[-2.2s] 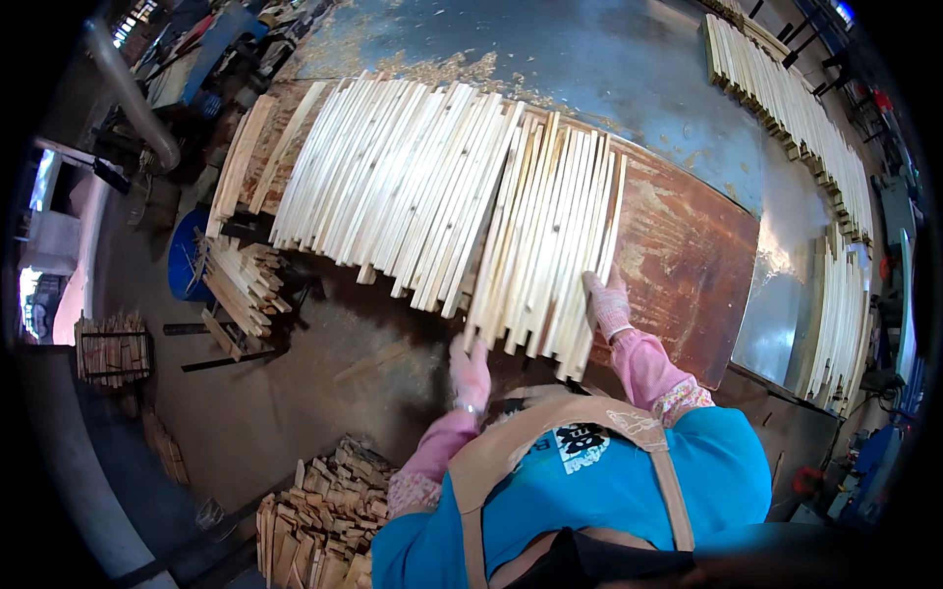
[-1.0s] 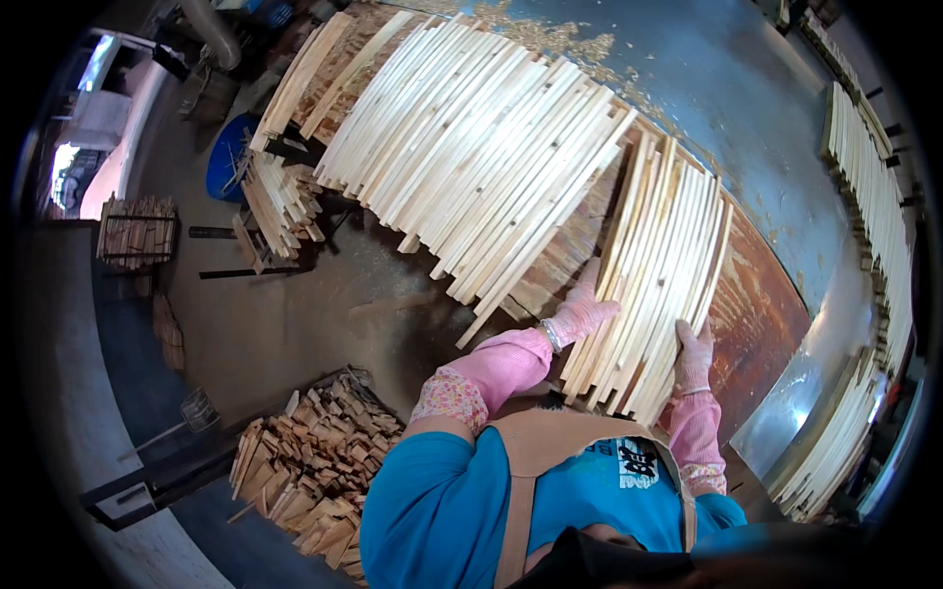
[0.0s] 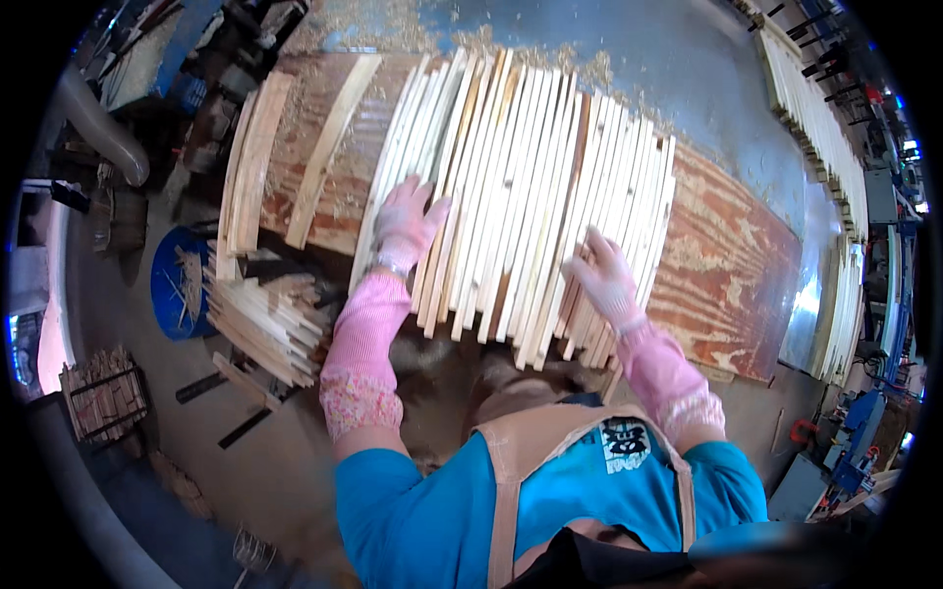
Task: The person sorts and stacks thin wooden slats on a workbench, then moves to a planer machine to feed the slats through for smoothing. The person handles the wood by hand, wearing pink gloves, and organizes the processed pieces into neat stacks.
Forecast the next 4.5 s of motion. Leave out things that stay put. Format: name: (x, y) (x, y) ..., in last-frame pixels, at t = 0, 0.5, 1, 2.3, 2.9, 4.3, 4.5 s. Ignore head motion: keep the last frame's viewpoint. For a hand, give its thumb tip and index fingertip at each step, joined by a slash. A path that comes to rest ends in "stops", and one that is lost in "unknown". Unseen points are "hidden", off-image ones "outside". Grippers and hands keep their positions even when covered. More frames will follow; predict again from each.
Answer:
small bundle of pale wooden slats: (508, 206) (507, 202) (586, 120) (719, 33) (719, 33) hidden hidden
wide batch of pale wooden slats: (604, 228) (594, 195) (680, 108) (767, 53) (767, 53) hidden hidden
left hand: (440, 204)/(416, 179) (389, 244)/(371, 219) (443, 190)/(433, 173) (577, 227)/(554, 202) (432, 425)/(428, 421) (259, 512)/(262, 510) (193, 478)/(197, 475)
right hand: (576, 262)/(603, 230) (596, 343)/(614, 326) (682, 229)/(686, 221) (651, 237)/(656, 211) (607, 236)/(620, 220) (219, 430)/(223, 420) (194, 391)/(200, 384)

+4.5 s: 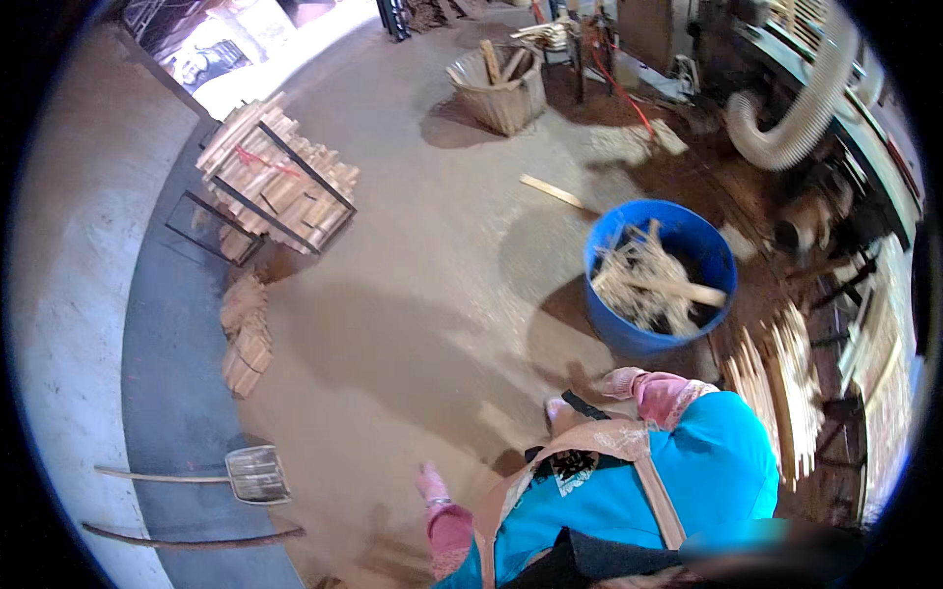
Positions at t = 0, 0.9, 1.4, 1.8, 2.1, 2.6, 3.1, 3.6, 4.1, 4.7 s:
left hand: (435, 464)/(439, 460) (385, 147)/(385, 151) (379, 141)/(376, 150) (394, 59)/(393, 64) (406, 74)/(405, 79) (432, 16)/(429, 20) (470, 14)/(469, 17) outside outside/(582, 1) (621, 31)/(626, 33)
right hand: (598, 391)/(603, 388) (526, 158)/(537, 162) (416, 88)/(421, 93) (476, 74)/(485, 79) (434, 38)/(439, 43) (496, 26)/(500, 30) outside (542, 11)/(544, 15) (587, 3)/(593, 8) (609, 31)/(616, 39)

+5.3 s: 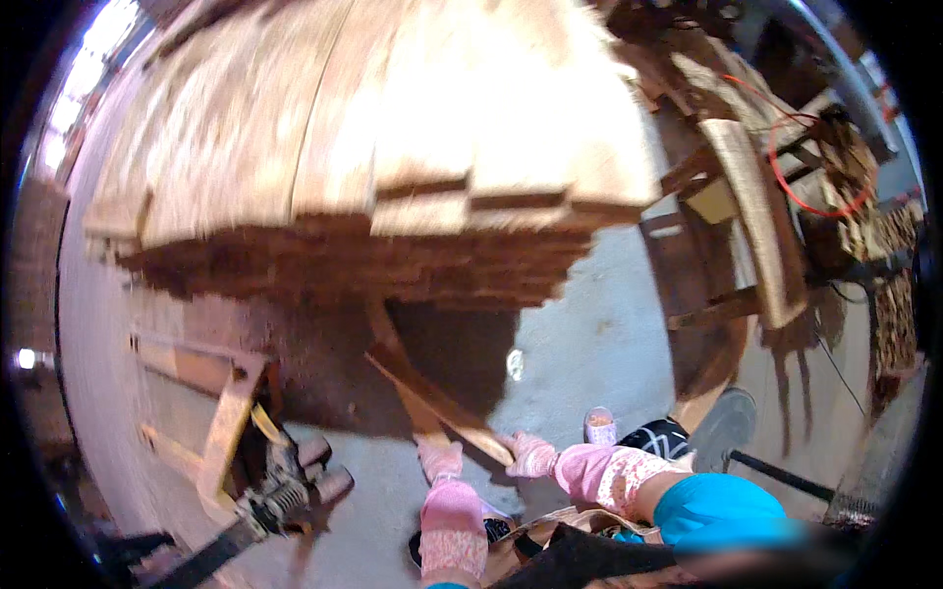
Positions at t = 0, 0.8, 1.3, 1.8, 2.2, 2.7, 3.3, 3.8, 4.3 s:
wooden plank: (439, 405) hidden outside outside hidden hidden hidden hidden hidden
wooden plank: (405, 375) hidden hidden hidden outside outside hidden hidden hidden
left hand: (451, 443)/(423, 431) (205, 107)/(199, 170) unknown

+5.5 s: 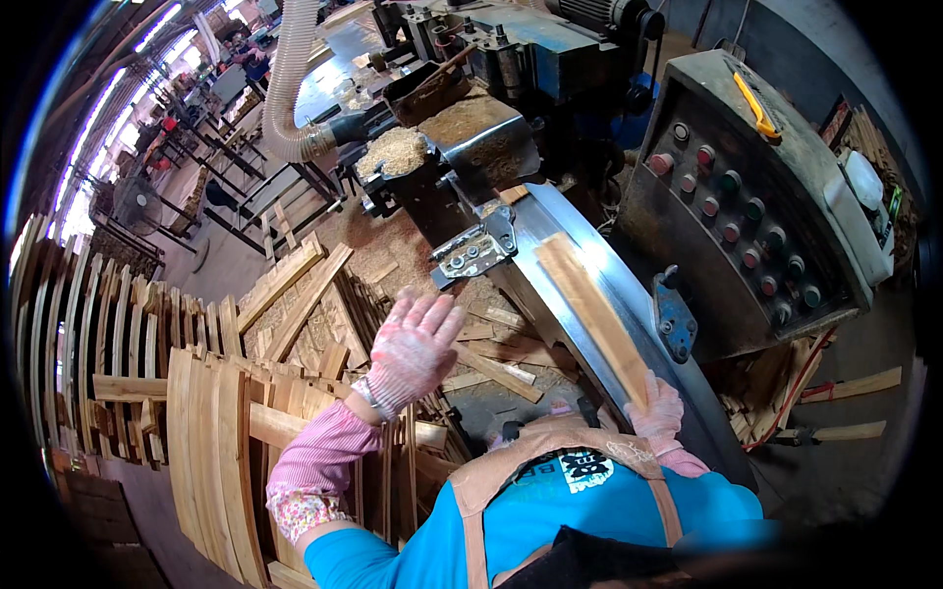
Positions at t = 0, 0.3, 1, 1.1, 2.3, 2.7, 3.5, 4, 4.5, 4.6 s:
wooden plank: (595, 321) (544, 194) (581, 283) (569, 260) hidden hidden hidden hidden hidden hidden
wooden plank: (236, 479) (236, 479) (236, 475) (238, 469) (559, 212) (553, 248) (538, 229) (524, 195) hidden hidden
wooden plank: (217, 471) (217, 471) (217, 471) (217, 471) (217, 471) (217, 471) (269, 342) (588, 332) (506, 184) (524, 211)
left hand: (451, 355)/(458, 309) (422, 351)/(425, 302) (257, 486)/(218, 452) (255, 481)/(217, 446) (423, 336)/(430, 291) (271, 365)/(243, 324) (287, 336)/(291, 299) (465, 321)/(482, 276) (384, 337)/(379, 285) (301, 360)/(282, 314)
right hand: (629, 404)/(648, 365) (578, 285)/(602, 252) (621, 362)/(629, 339) (608, 336)/(615, 318) (590, 299)/(609, 271) (596, 330)/(610, 298) (534, 267)/(541, 250) (632, 421)/(651, 388) (548, 263)/(565, 231) (573, 296)/(590, 263)

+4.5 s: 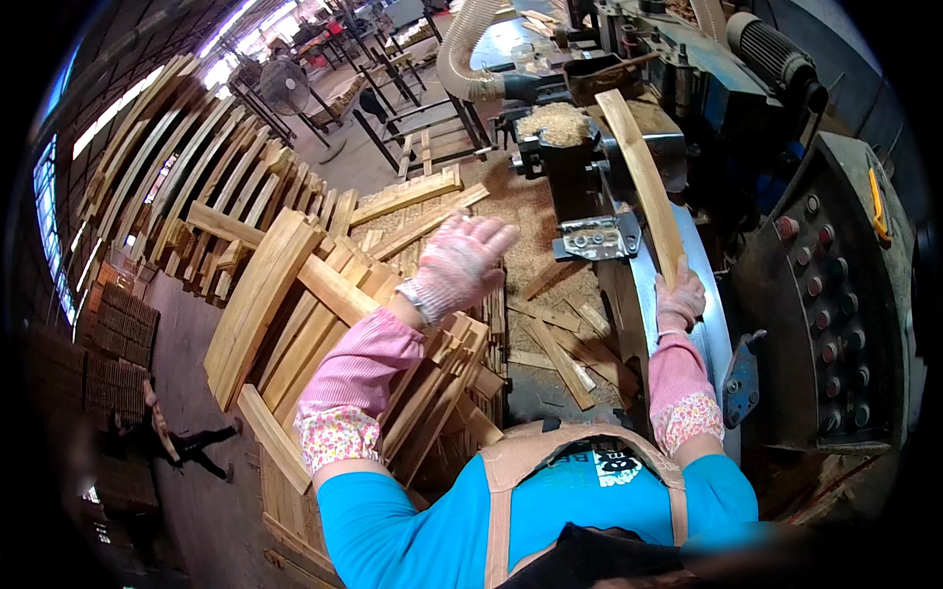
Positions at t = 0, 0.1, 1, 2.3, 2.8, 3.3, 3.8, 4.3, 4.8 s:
wooden plank: (648, 191) (655, 223) (665, 245) hidden hidden hidden hidden hidden hidden
wooden plank: (265, 312) (265, 312) (397, 234) (680, 307) (675, 266) (668, 229) hidden hidden hidden
wooden plank: (250, 303) (250, 303) (250, 303) (255, 305) (302, 263) (581, 221) (676, 223) (683, 301) (671, 264)
wooden plank: (237, 294) (237, 294) (237, 294) (237, 294) (237, 294) (237, 294) (237, 294) (249, 295) (279, 263)
left hand: (495, 274)/(512, 227) (408, 266)/(410, 219) (414, 239)/(435, 206) (287, 297)/(270, 268) (290, 280)/(291, 253) (591, 276)/(620, 259) (492, 245)/(505, 206) (260, 313)/(242, 286) (270, 290)/(260, 258)
right hand: (658, 281)/(684, 257) (668, 320)/(695, 297) (649, 289)/(662, 271) (685, 418)/(712, 395) (679, 338)/(693, 322) (609, 344)/(628, 309) (679, 330)/(704, 307) (685, 414)/(707, 392) (677, 312)/(682, 307)

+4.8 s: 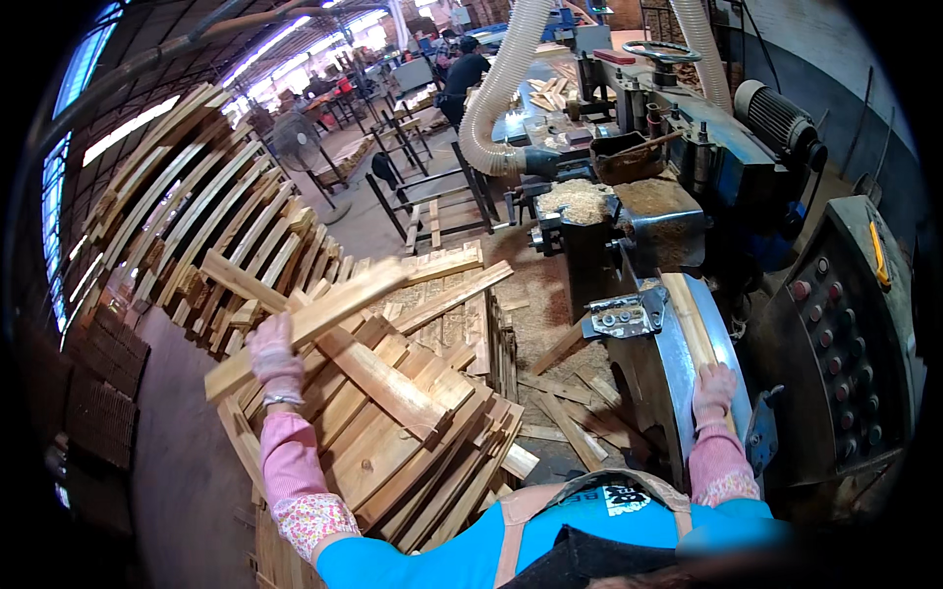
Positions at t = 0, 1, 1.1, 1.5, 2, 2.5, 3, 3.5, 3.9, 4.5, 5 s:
wooden plank: (309, 327) (710, 324) (707, 308) (698, 323) (697, 346) (703, 313) hidden hidden hidden hidden hidden
wooden plank: (376, 378) (376, 378) (376, 378) (368, 357) (364, 359) (608, 251) (707, 383) (684, 319) (703, 377) (698, 321) (698, 321)
wooden plank: (248, 449) (248, 449) (248, 449) (248, 449) (248, 449) (248, 449) (248, 449) (248, 449) (262, 469) (473, 377) (696, 415)
left hand: (291, 351)/(283, 316) (525, 331)/(526, 290) (520, 327)/(518, 286) (371, 320)/(341, 307) (351, 319)/(328, 299) (583, 257)/(538, 213) (544, 296)/(528, 260) (340, 328)/(313, 303) (266, 464)/(243, 462) (417, 379)/(426, 347) (595, 389)/(625, 348)
right hand: (697, 379)/(702, 374) (703, 420)/(729, 395) (702, 401)/(728, 376) (699, 416)/(722, 388) (701, 430)/(713, 416) (613, 393)/(607, 345) (702, 483)/(727, 460) (690, 410)/(713, 381) (704, 485)/(724, 465) (656, 369)/(668, 337) (696, 500)/(720, 472)

